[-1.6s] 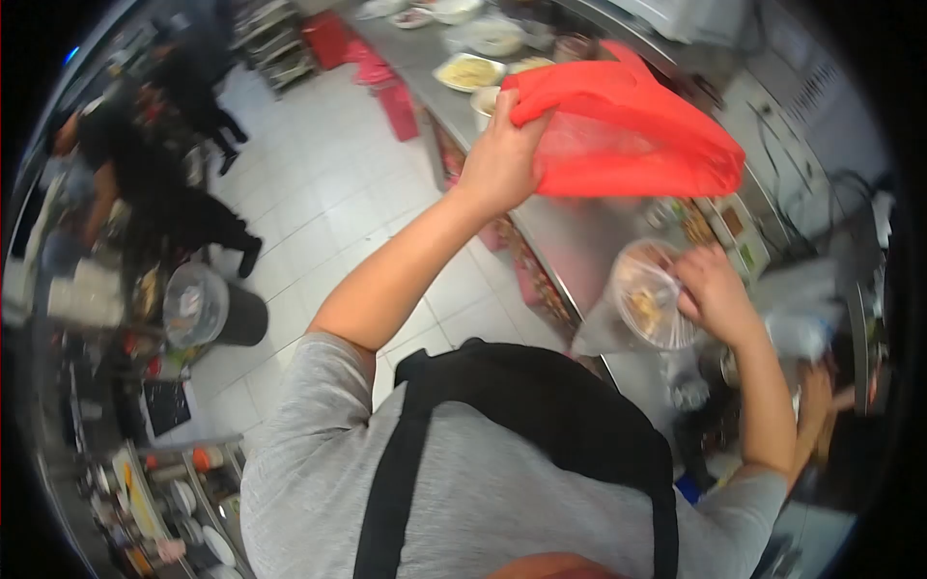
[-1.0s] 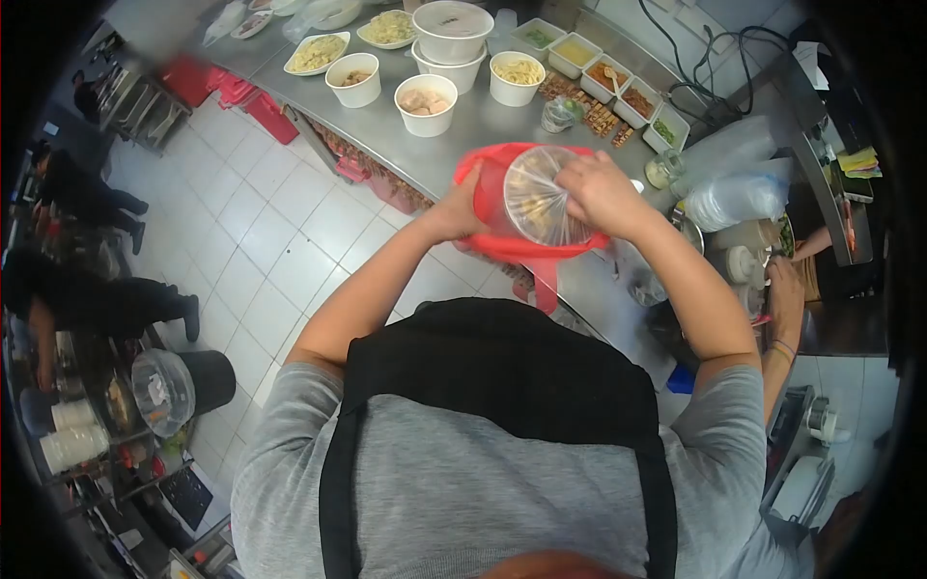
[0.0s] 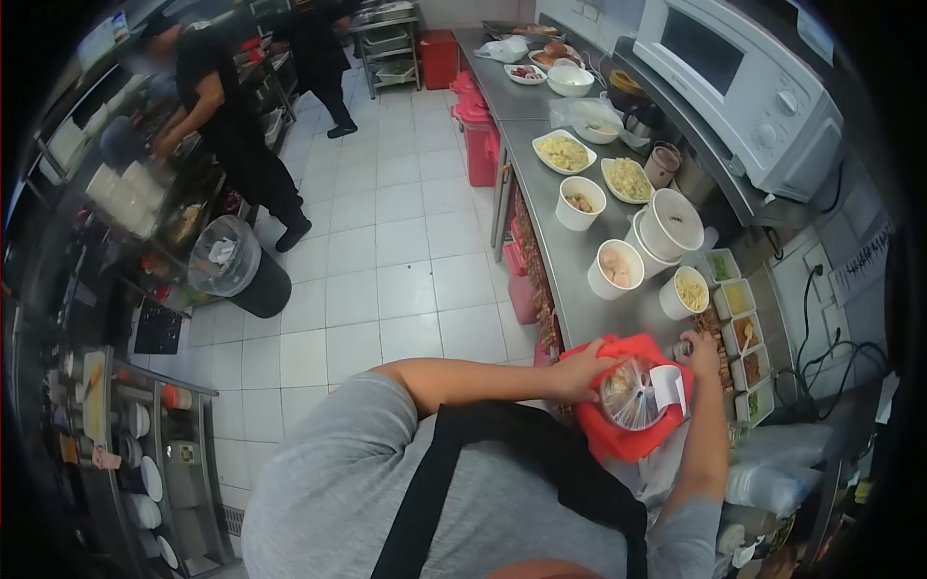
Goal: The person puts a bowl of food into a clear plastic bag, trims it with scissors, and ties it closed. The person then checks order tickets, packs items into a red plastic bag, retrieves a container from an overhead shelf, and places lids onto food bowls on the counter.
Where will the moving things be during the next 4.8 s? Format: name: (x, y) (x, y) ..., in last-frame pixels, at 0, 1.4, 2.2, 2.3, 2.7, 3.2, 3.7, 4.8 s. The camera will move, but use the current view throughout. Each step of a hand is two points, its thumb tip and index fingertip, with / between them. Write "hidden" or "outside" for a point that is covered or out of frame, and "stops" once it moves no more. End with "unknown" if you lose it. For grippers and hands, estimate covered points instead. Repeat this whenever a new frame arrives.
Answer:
red carrier bag: (623, 405) (626, 388) (641, 390) (657, 390) (676, 401) (683, 406) (686, 401) (706, 399)
small clear bag of condiments: (685, 349) (663, 375) stops
left hand: (594, 405)/(629, 353) (637, 340)/(667, 292) (700, 327)/(722, 256) (714, 330)/(738, 257) (723, 356)/(753, 331) (707, 402)/(710, 402) (691, 402)/(695, 401) (736, 434)/(754, 426)
right hand: (683, 362)/(687, 334) (716, 433)/(710, 430) (768, 411)/(772, 390) (782, 397)/(788, 374) (773, 383)/(796, 353) (769, 407)/(788, 383) (769, 416)/(787, 391) (777, 392)/(793, 363)

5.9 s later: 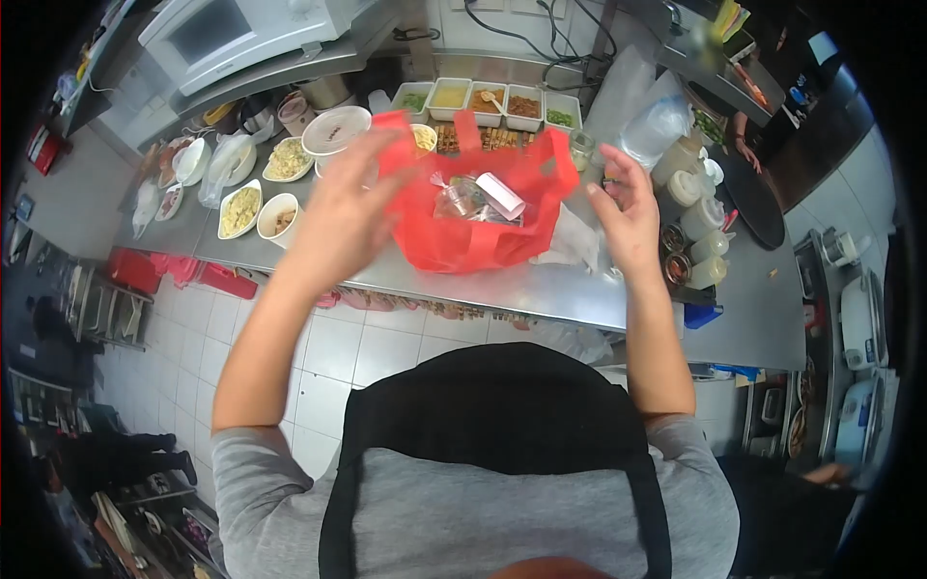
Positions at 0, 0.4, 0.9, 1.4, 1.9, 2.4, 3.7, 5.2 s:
red carrier bag: (475, 206) (477, 232) (472, 227) (450, 219) (460, 209) (474, 219) (480, 212) (780, 380)
small clear bag of condiments: (461, 198) (470, 204) (460, 211) (467, 209) (437, 209) (437, 209) hidden hidden
left hand: (394, 206)/(413, 176) (463, 217)/(450, 199) (416, 257)/(437, 199) (404, 190)/(419, 163) (390, 191)/(405, 173) (387, 203)/(404, 185) (410, 178)/(415, 146) (425, 286)/(431, 257)
right hand: (592, 184)/(591, 145) (514, 257)/(509, 236) (462, 236)/(465, 204) (461, 223)/(467, 210) (515, 208)/(508, 189) (520, 209)/(514, 198) (536, 151)/(548, 114) unknown

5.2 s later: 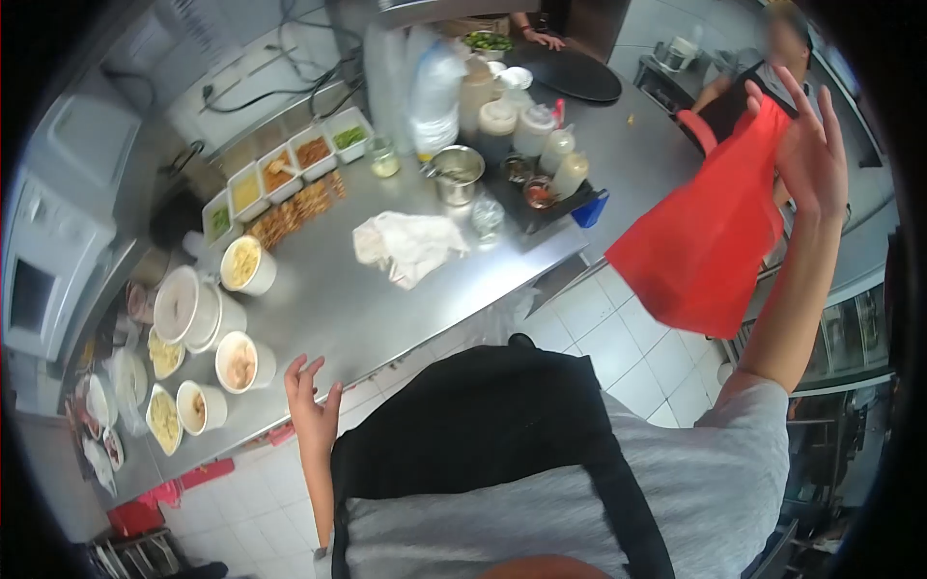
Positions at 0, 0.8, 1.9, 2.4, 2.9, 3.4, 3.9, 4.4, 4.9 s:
red carrier bag: (705, 239) (612, 48) (592, 54) stops
white paper bowl of brown food: (200, 407) (200, 407) (200, 407) (201, 406) (257, 372) (264, 347) stops
white paper bowl of pink meat: (243, 362) (243, 362) (243, 362) (243, 362) (294, 310) (304, 303) stops
left hand: (337, 387)/(321, 361) (487, 304)/(462, 285) (219, 447)/(229, 452) (198, 424)/(206, 426) (237, 386)/(242, 389) (211, 405)/(211, 410) unknown
right hand: (821, 97)/(762, 63) outside (720, 63)/(688, 44) (256, 346)/(257, 328) (304, 294)/(305, 281) unknown

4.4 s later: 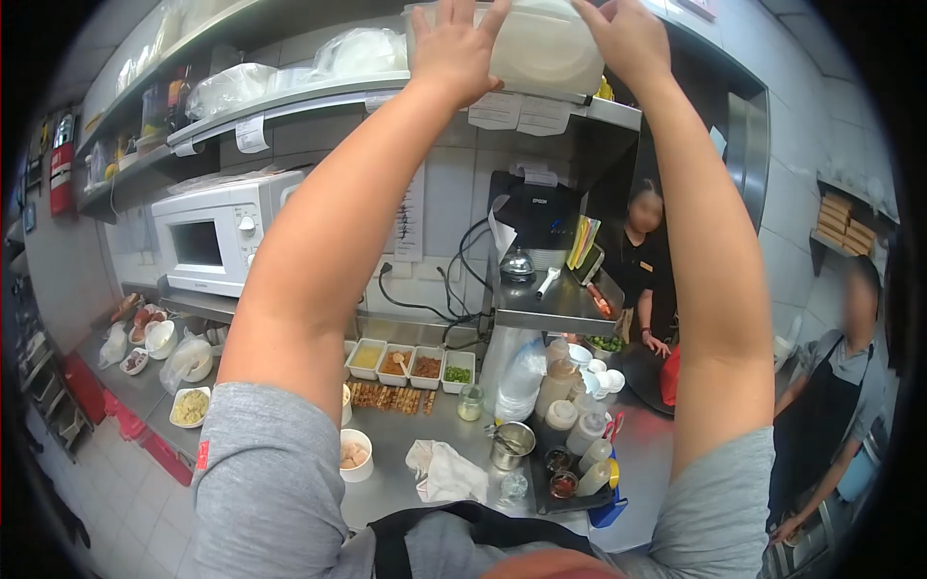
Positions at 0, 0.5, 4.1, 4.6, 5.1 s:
clear round plastic lid: hidden hidden hidden (498, 375) (371, 515)
clear round plastic lid: hidden hidden hidden (519, 374) (377, 516)
right hand: (574, 12)/outside (570, 13)/(581, 7) unknown

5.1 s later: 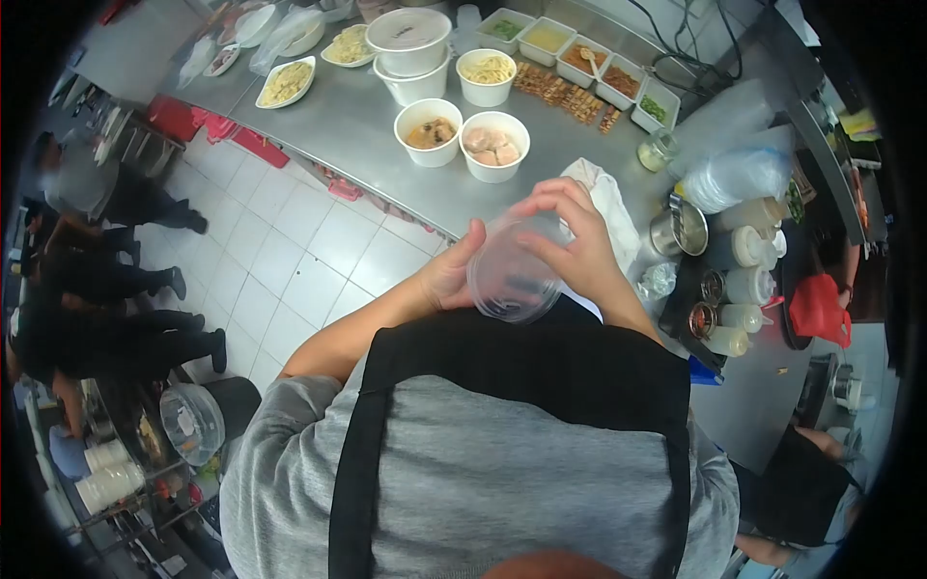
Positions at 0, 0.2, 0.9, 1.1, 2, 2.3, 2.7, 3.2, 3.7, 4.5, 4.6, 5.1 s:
white paper bowl of brown food: (429, 132) (429, 132) (435, 127) (423, 126) (414, 127) (422, 129) (418, 124) (456, 127) (456, 134) stops
white paper bowl of pink meat: (494, 146) (494, 146) (484, 140) (502, 147) (509, 151) (509, 151) (509, 151) (520, 157) (524, 164) stops
white paper bowl of noodles: (487, 75) (487, 75) (487, 75) (487, 75) (487, 75) (487, 75) (487, 75) (487, 75) (487, 75) (501, 78) (506, 86) (611, 116)
clear round plastic lid: (514, 269) (457, 246) (429, 121) (419, 120) (415, 122) (421, 125) (417, 121) (457, 120) (456, 128) stops
clear round plastic lid: (519, 268) (496, 275) (483, 132) (500, 138) (512, 148) (512, 148) (512, 148) (522, 152) (526, 160) stops
left hand: (468, 213)/(536, 214) (413, 196)/(482, 175) (447, 160)/(453, 109) (436, 153)/(445, 107) (413, 107)/(411, 74) (421, 118)/(417, 90) (423, 118)/(418, 88) (464, 144)/(469, 104) (432, 116)/(415, 79) (500, 101)/(512, 54) (503, 105)/(528, 60) (573, 141)/(640, 99)
right hand: (527, 236)/(531, 212) (524, 251)/(516, 232) (462, 149)/(466, 115) (472, 152)/(478, 121) (467, 114)/(468, 91) (439, 104)/(439, 105) (431, 96)/(434, 86) (489, 145)/(518, 113) (799, 391)/(808, 390) (792, 362)/(803, 359) (825, 350)/(847, 357) unknown

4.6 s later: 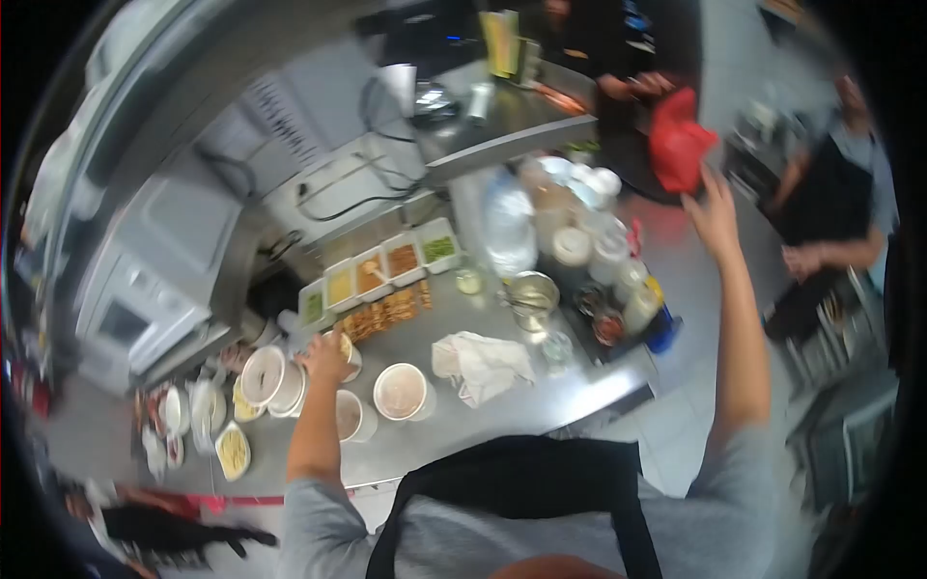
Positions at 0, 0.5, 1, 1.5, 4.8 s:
white paper bowl of noodles: (345, 356) (386, 344) (484, 401) stops
left hand: (356, 368)/(339, 324) (387, 377)/(385, 309) (496, 421)/(484, 359) unknown
right hand: (690, 194)/(705, 164) (634, 25)/(632, 23) unknown

